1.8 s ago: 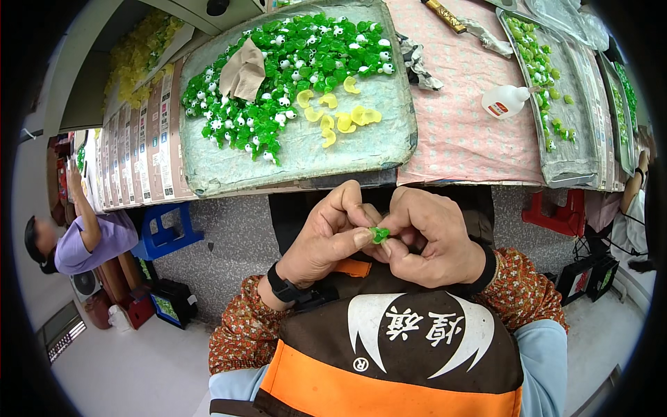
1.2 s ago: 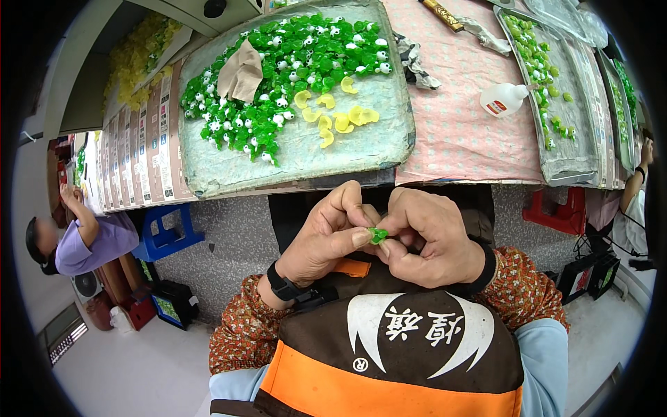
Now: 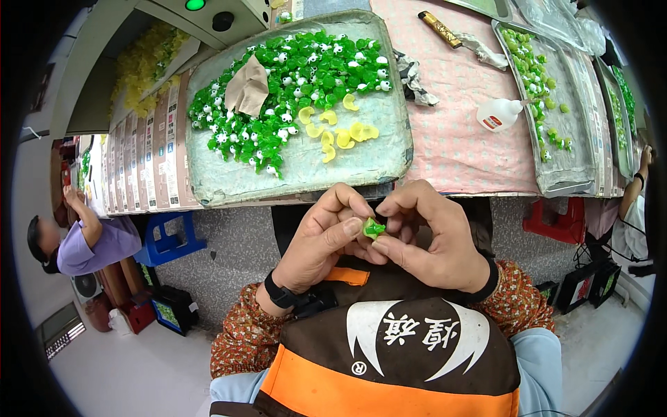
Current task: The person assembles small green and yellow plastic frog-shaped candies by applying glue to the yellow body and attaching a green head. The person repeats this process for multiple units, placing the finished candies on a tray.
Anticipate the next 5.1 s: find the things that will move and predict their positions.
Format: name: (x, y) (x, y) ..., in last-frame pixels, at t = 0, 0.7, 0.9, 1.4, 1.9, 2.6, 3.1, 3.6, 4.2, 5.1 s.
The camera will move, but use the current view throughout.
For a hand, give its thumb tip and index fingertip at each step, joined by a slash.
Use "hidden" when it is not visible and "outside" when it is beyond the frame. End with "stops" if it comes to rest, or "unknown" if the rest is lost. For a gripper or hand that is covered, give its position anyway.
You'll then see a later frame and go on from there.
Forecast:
assembled green and yellow frog: (373, 228) (372, 222) (372, 222) (373, 218) (373, 223) (377, 218) (377, 218) (564, 140) hidden hidden
white glue bottle: (498, 115) (498, 115) (498, 115) (498, 115) (498, 115) (498, 115) (498, 115) (498, 115) (498, 113) (443, 171)
yellow plastic shell: (370, 131) (370, 131) (370, 131) (370, 131) (370, 131) (370, 131) (370, 131) (370, 131) (370, 131) (390, 170)
left hand: (355, 217)/(363, 210) (369, 234)/(364, 207) (370, 235)/(365, 208) (362, 221)/(365, 205) (368, 220)/(367, 212) (365, 222)/(367, 204) (374, 230)/(367, 204) (350, 211)/(351, 201) (322, 113)/(327, 99) (379, 172)/(378, 160)
right hand: (381, 239)/(388, 220) (387, 229)/(391, 219) (388, 229)/(390, 220) (390, 224)/(393, 215) (385, 230)/(388, 219) (394, 222)/(392, 212) (395, 225)/(395, 215) (573, 145)/(575, 138) (491, 118)/(502, 94) (406, 191)/(423, 152)

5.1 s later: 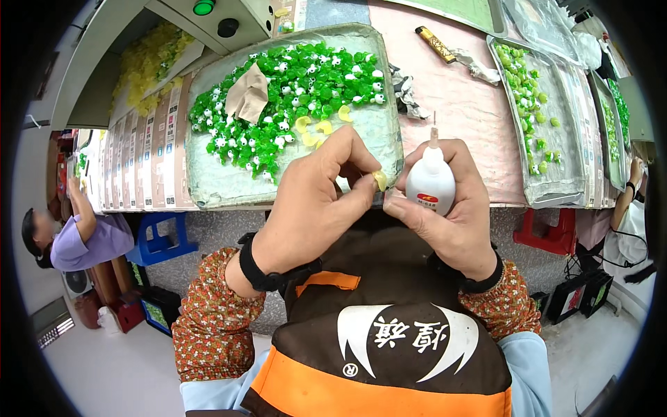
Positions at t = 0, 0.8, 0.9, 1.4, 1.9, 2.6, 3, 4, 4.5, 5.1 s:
white glue bottle: (430, 182) (411, 201) (410, 201) (437, 247) (427, 255) (424, 254) (423, 250) (423, 248) (423, 253) (422, 253)
yellow plastic shell: (380, 180) (372, 215) (368, 211) (358, 213) (361, 218) (361, 220) (359, 219) (356, 216) stops
left hand: (370, 182)/(370, 171) (365, 223)/(378, 198) (359, 219)/(373, 198) (346, 220)/(364, 197) (349, 223)/(367, 201) (350, 221)/(370, 207) unknown
right hand: (395, 201)/(413, 164) (381, 215)/(398, 189) (382, 216)/(398, 191) (417, 268)/(428, 221) (406, 274)/(417, 240) (402, 272)/(416, 235) (402, 265)/(415, 232) (402, 262)/(415, 229) (403, 270)/(416, 236) (400, 272)/(413, 237)

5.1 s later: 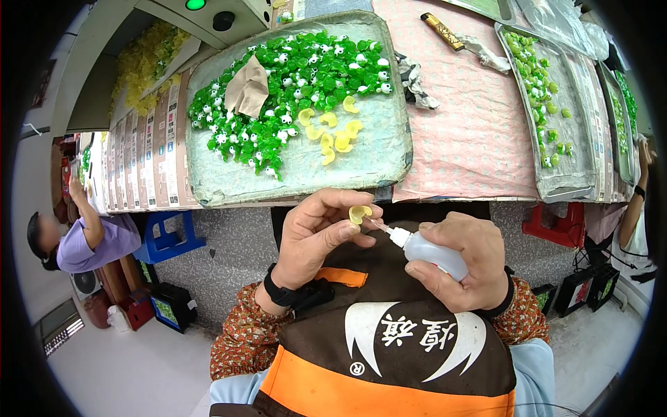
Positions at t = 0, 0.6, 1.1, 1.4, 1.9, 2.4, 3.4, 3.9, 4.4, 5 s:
white glue bottle: (434, 253) (428, 254) (427, 255) (476, 213) (501, 118) (493, 114) stops
yellow plastic shell: (360, 214) (361, 210) (363, 211) (361, 208) (363, 210) (356, 210) (333, 190) (344, 202) (363, 207) (369, 204)
green and white frog piece: hidden hidden hidden hidden hidden hidden hidden (408, 109) (433, 147) (428, 147)
left hand: (352, 226)/(363, 196) (356, 219)/(366, 194) (359, 219)/(367, 195) (353, 214)/(365, 193) (352, 215)/(370, 193) (338, 210)/(369, 198) (317, 195)/(340, 174) (334, 211)/(345, 186) (357, 220)/(364, 194) (363, 216)/(369, 190)
right hand: (410, 270)/(424, 234) (409, 267)/(421, 234) (409, 265)/(421, 233) (452, 223)/(487, 175) (494, 124)/(505, 102) (525, 130)/(550, 104) (391, 84)/(388, 77) (420, 119)/(422, 106) (449, 163)/(448, 157) (440, 156)/(439, 142)

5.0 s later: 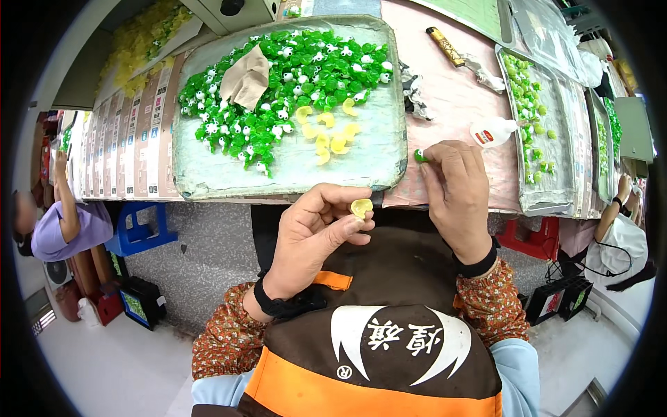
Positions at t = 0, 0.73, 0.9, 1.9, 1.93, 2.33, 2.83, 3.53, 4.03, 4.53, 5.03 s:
yellow plastic shell: (362, 207) (373, 210) (375, 213) (378, 222) (378, 222) (379, 221) (374, 218) (369, 216) (369, 220) (369, 217) (371, 227)
green and white frog piece: (421, 156) (391, 209) (384, 214) (382, 220) (382, 220) (382, 220) (377, 216) (372, 215) (370, 219) (370, 215) (372, 225)
left hand: (355, 219)/(362, 193) (365, 223)/(371, 193) (369, 228)/(376, 196) (375, 236)/(383, 204) (375, 236)/(383, 204) (376, 236)/(385, 203) (373, 228)/(381, 198) (361, 221)/(374, 200) (356, 214)/(369, 199) (355, 213)/(359, 203) (360, 225)/(359, 217)
right hand: (432, 165)/(432, 152) (407, 222)/(410, 211) (400, 230)/(399, 217) (397, 235)/(396, 226) (397, 235)/(396, 227) (396, 235)/(392, 225) (389, 229)/(388, 221) (386, 228)/(389, 215) (387, 221)/(388, 210) (381, 228)/(384, 213) (378, 235)/(386, 228)

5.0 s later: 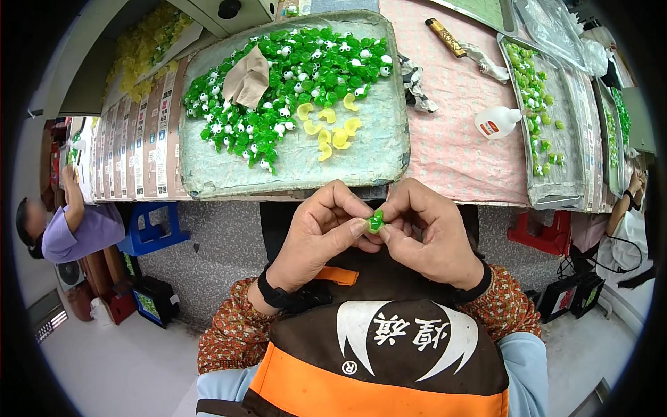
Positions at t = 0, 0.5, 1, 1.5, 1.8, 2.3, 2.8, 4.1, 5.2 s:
yellow plastic shell: (374, 222) (373, 232) (370, 235) (374, 237) (373, 237) (374, 238) stops
green and white frog piece: (375, 220) (375, 229) (372, 232) (375, 234) (375, 235) stops
left hand: (363, 220)/(363, 212) (364, 230)/(360, 223) (361, 231)/(354, 222) stops
right hand: (382, 230)/(390, 223) (381, 237)/(389, 233) (382, 241)/(384, 236) (382, 243)/(388, 239) (382, 243)/(388, 239) (382, 244)/(391, 240) stops

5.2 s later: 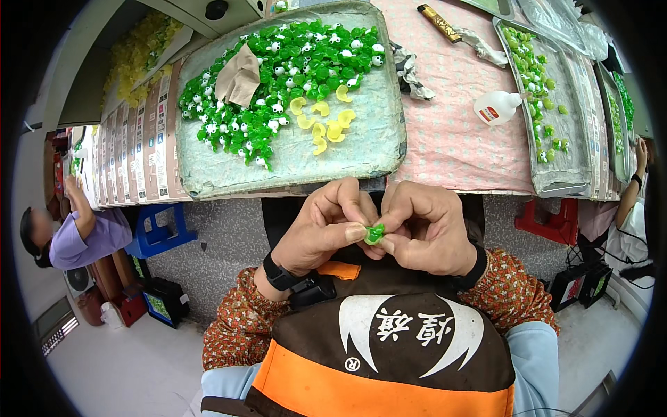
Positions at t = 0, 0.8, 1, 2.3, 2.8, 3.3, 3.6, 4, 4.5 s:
white glue bottle: (496, 107) (496, 107) (496, 107) (496, 107) (496, 107) (496, 107) (496, 107) (495, 109) (486, 148)
yellow plastic shell: (373, 236) (363, 216) (363, 215) (362, 214) (364, 213) (559, 148) hidden hidden hidden
green and white frog piece: (375, 232) (365, 215) (365, 215) (365, 213) (366, 215) (560, 147) hidden hidden hidden
left hand: (362, 229)/(353, 220) (354, 222)/(349, 200) (351, 218)/(350, 198) (352, 214)/(358, 194) (359, 224)/(364, 197) (304, 173)/(315, 163) (305, 133)/(309, 121) (326, 94)/(325, 87) (348, 131)/(346, 117)
right hand: (383, 241)/(392, 237) (381, 224)/(384, 214) (381, 222)/(384, 213) (385, 221)/(388, 216) (386, 224)/(387, 218) (563, 156)/(565, 158) (554, 142)/(557, 135) (486, 115)/(497, 94) (460, 155)/(472, 133)

